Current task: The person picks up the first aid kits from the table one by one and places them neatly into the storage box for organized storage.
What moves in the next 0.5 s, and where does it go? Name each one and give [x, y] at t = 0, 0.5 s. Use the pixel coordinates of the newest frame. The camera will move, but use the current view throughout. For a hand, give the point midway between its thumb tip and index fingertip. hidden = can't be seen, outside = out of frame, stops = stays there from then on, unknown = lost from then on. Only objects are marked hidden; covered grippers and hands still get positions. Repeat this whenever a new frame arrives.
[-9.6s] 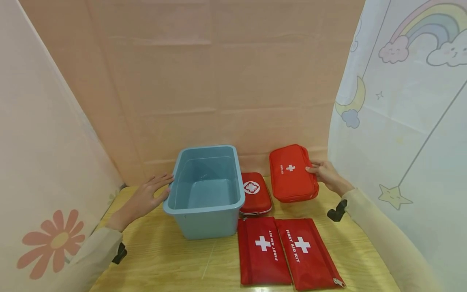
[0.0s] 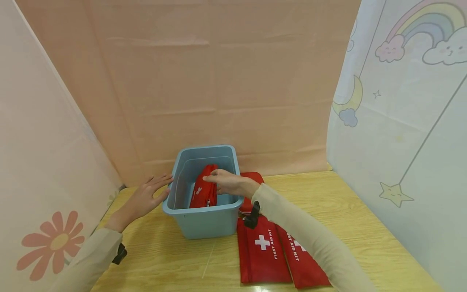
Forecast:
red zippered first aid pouch with small white cross: [205, 189] [214, 195]

